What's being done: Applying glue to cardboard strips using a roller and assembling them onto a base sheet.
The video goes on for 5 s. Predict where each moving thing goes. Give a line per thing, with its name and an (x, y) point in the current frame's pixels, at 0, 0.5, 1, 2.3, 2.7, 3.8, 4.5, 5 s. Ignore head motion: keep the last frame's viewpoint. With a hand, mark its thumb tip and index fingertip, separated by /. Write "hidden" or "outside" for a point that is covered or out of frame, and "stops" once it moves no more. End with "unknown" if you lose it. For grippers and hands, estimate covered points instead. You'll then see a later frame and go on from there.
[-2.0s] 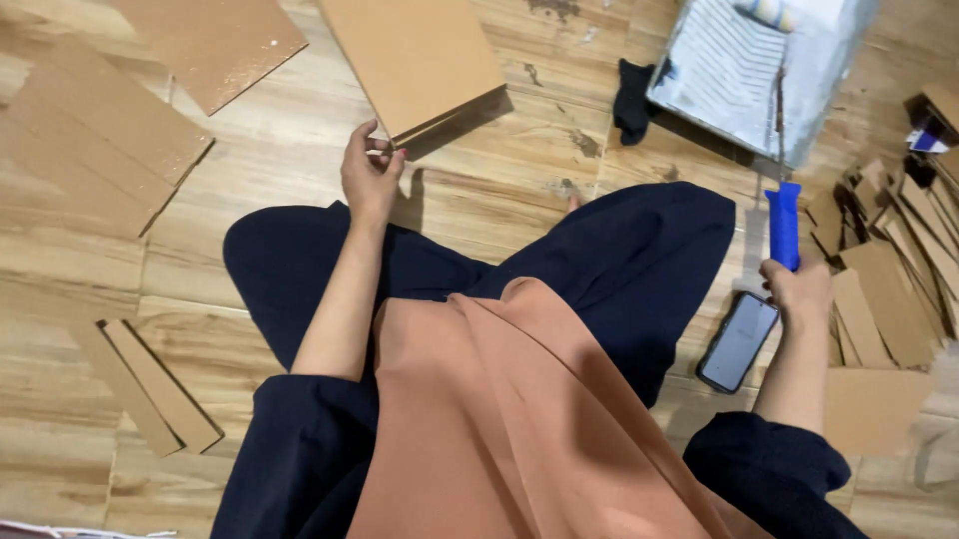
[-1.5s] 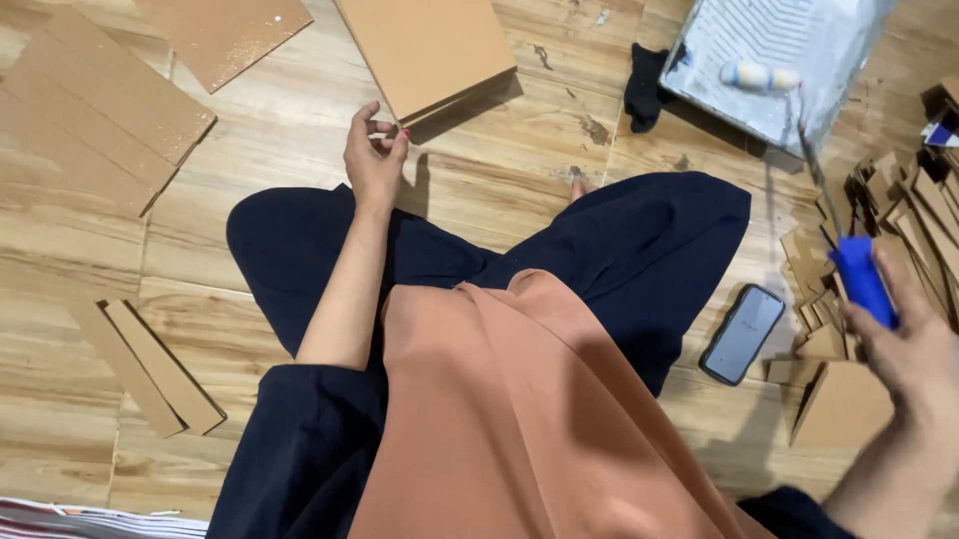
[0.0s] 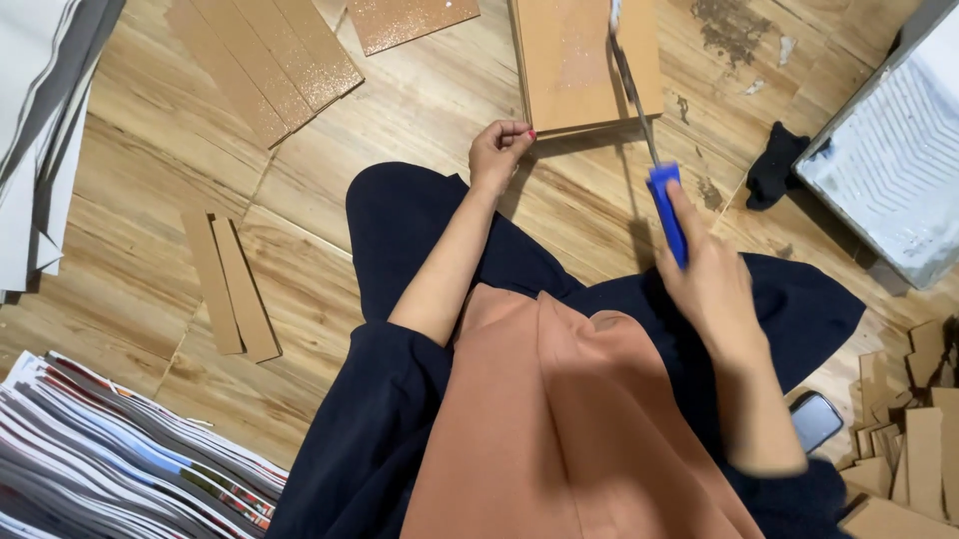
paint roller with blue handle: (641, 114) (641, 113) (622, 82) (703, 235) (706, 242) (685, 77) (656, 228) (656, 250)
left hand: (532, 132)/(525, 124) (532, 134)/(525, 130) (530, 139)/(528, 139) (533, 137)/(530, 133) (534, 138)/(531, 134) (534, 138)/(529, 135) (469, 119)/(479, 107) (458, 121)/(476, 112)
right hand: (662, 254)/(668, 188) (689, 261)/(682, 198) (669, 232)/(668, 161) (751, 414)/(760, 337) (755, 420)/(768, 347) (699, 223)/(711, 155) (710, 396)/(714, 328) (711, 420)/(715, 354)

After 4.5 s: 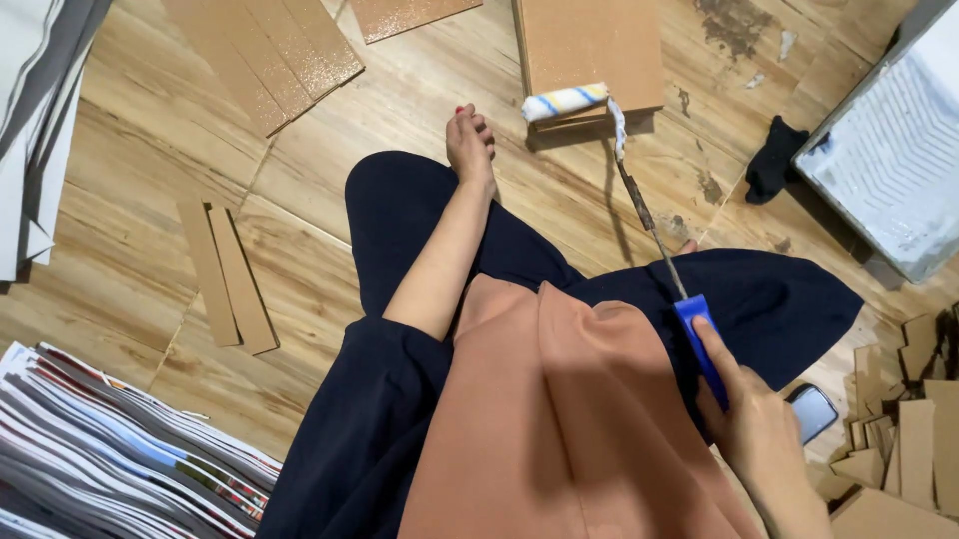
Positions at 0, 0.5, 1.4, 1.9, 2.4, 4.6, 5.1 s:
paint roller with blue handle: (647, 222) (648, 244) (905, 266) (879, 259) (879, 259) hidden hidden
brown cardboard sheet: (590, 36) (590, 36) (590, 36) (590, 36) (590, 36) outside (186, 114)
narrow cardboard strip: (208, 274) (208, 274) (208, 274) (208, 274) (208, 274) hidden (198, 383)
left hand: (463, 117)/(473, 106) (453, 119)/(470, 111) (477, 124)/(507, 118) (483, 132)/(513, 128) (486, 104)/(497, 108) (174, 244)/(158, 230) (240, 293)/(221, 284)
right hand: (703, 387)/(706, 319) (705, 413)/(708, 347) (840, 358)/(851, 369) (942, 273)/outside (647, 113)/(654, 105) (617, 44)/(612, 34) (266, 106)/(265, 103)

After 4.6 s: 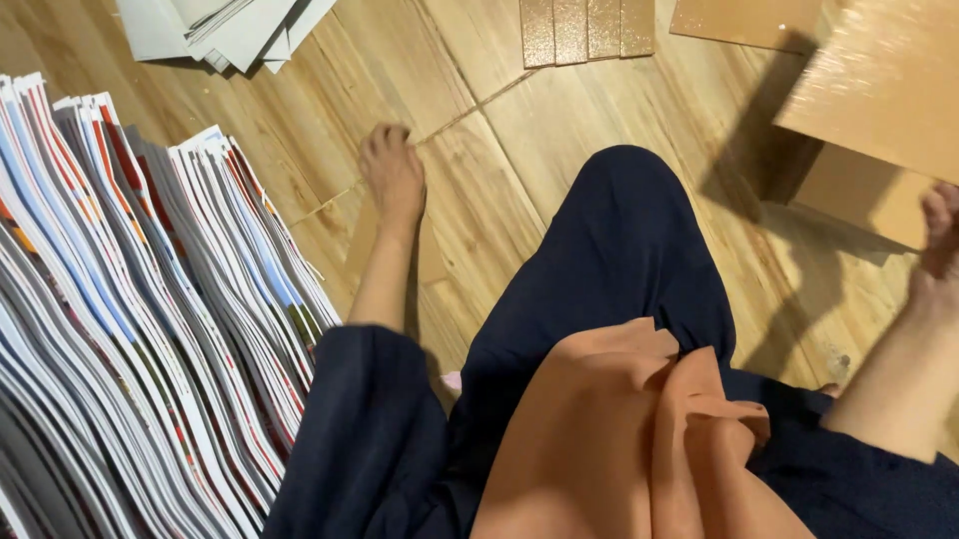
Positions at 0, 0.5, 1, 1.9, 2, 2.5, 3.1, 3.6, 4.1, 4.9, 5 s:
brown cardboard sheet: (899, 72) (475, 33) (444, 65) stops
narrow cardboard strip: hidden (373, 284) (395, 270) (413, 284) stops
narrow cardboard strip: hidden hidden (417, 287) hidden hidden hidden (454, 313) stops
left hand: (410, 150)/(406, 131) (428, 217)/(418, 200) (494, 220)/(472, 186) (811, 245)/(843, 183) (811, 245)/(839, 185) (807, 241)/(844, 185) (810, 212)/(823, 170) (798, 209)/(797, 175) (808, 210)/(810, 177) (799, 203)/(790, 176) (795, 203)/(787, 177)
right hand: outside (574, 79)/(571, 74) (688, 90)/(687, 65) outside outside outside outside outside (953, 487)/outside outside outside

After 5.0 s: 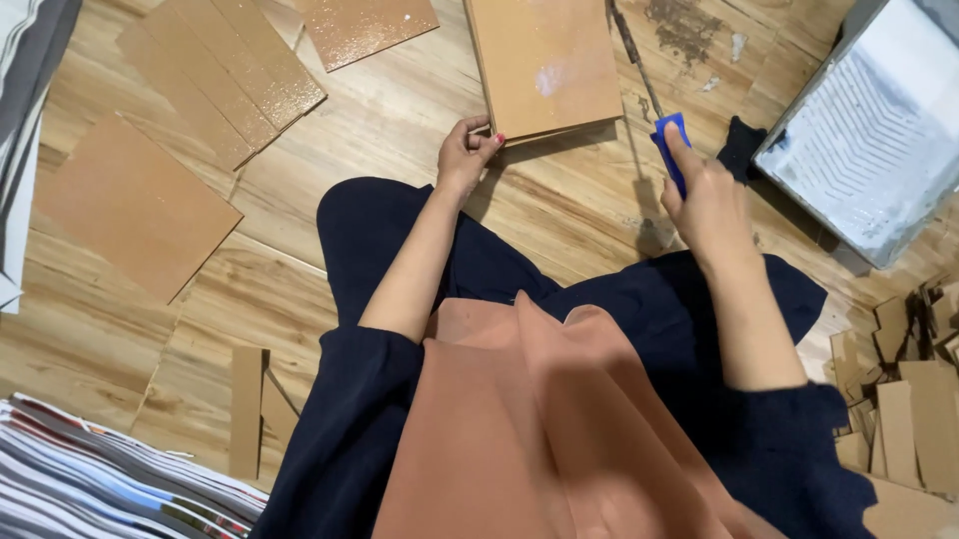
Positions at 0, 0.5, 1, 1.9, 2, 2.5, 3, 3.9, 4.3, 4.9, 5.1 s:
paint roller with blue handle: (637, 63) (715, 87) (635, 60) (579, 124) (584, 160) (549, 114) (571, 156) (568, 119) (621, 220) (610, 212) (619, 218)
brown cardboard sheet: (544, 52) (568, 62) (567, 62) (547, 58) stops
left hand: (501, 137)/(485, 122) (493, 135)/(482, 118) (494, 139)/(486, 129) (498, 145)/(483, 136) (499, 147)/(477, 124) (499, 150)/(481, 119) (505, 150)/(483, 107) (497, 155)/(484, 126) (432, 113)/(474, 116) (401, 115)/(458, 104) (400, 115)/(458, 104)
right hand: (666, 185)/(667, 129) (712, 248)/(741, 187) (595, 159)/(607, 155) (625, 264)/(630, 212) (632, 297)/(635, 249) (605, 225)/(609, 170) (622, 280)/(629, 229) (615, 239)/(615, 187) (708, 359)/(699, 300) (681, 348)/(675, 291) (688, 360)/(683, 301)

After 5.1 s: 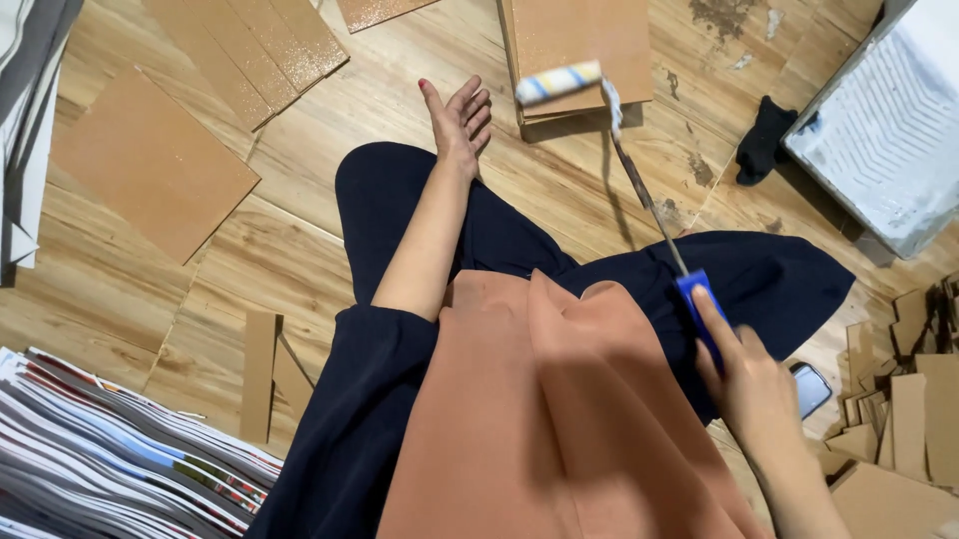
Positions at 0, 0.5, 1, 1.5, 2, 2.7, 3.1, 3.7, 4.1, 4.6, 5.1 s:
paint roller with blue handle: (646, 201) (677, 178) (701, 193) (935, 204) stops
left hand: (419, 85)/(478, 76) (420, 85)/(478, 76) (419, 82)/(476, 72) (415, 70)/(453, 62) outside outside (538, 67)/(520, 68) (546, 129)/(561, 136) (763, 286)/(758, 235) (717, 120)/(726, 136) (604, 176)/(605, 145)
right hand: (703, 350)/(704, 290) (711, 326)/(722, 270) (734, 360)/(755, 303) (867, 305)/(909, 293) (480, 275)/(487, 269) (472, 344)/(463, 340) (435, 193)/(442, 166) (563, 137)/(569, 188) (756, 17)/(720, 38) (679, 42)/(663, 52) (686, 37)/(670, 38)

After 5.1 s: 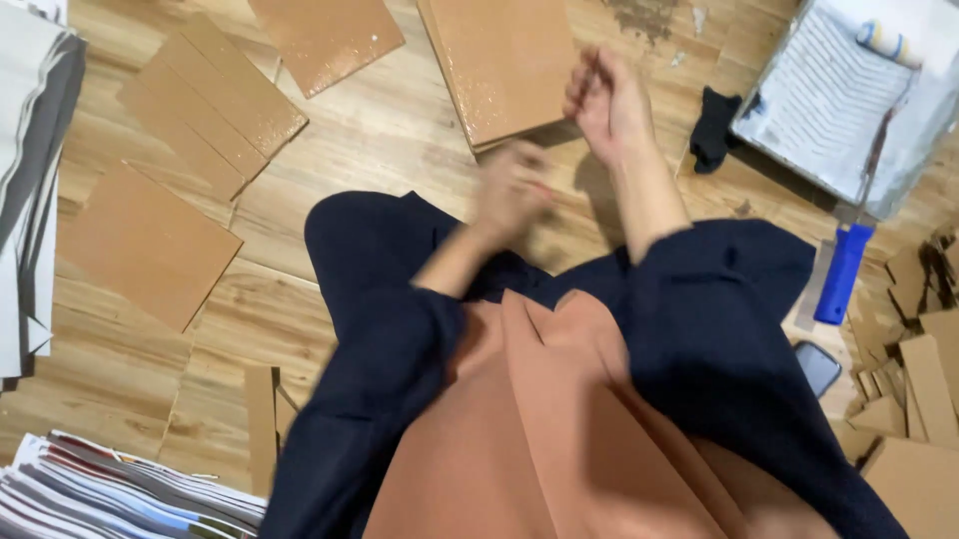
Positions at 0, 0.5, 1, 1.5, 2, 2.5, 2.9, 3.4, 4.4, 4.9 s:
paint roller with blue handle: (871, 169) (871, 169) (871, 169) (871, 169) (871, 169) (871, 169) (871, 169) (871, 169) (910, 123) (873, 205)
brown cardboard sheet: (505, 57) (511, 27) (511, 5) (509, 1) (519, 21) (511, 26) outside (663, 5) stops
left hand: (549, 193)/(545, 164) (451, 73)/(448, 49) (475, 87)/(452, 44) (473, 84)/(446, 50) (447, 93)/(465, 88) (444, 101)/(458, 94) (441, 97)/(457, 84) (452, 113)/(440, 86) (470, 135)/(444, 83) (469, 135)/(445, 84)
right hand: (606, 54)/(591, 57) (606, 83)/(594, 68) (599, 74)/(595, 60) (602, 78)/(594, 67) (623, 94)/(615, 93) (610, 93)/(614, 93) (689, 86)/(688, 82) (781, 96)/(794, 86) (865, 222)/(904, 193) (838, 328)/(886, 294)

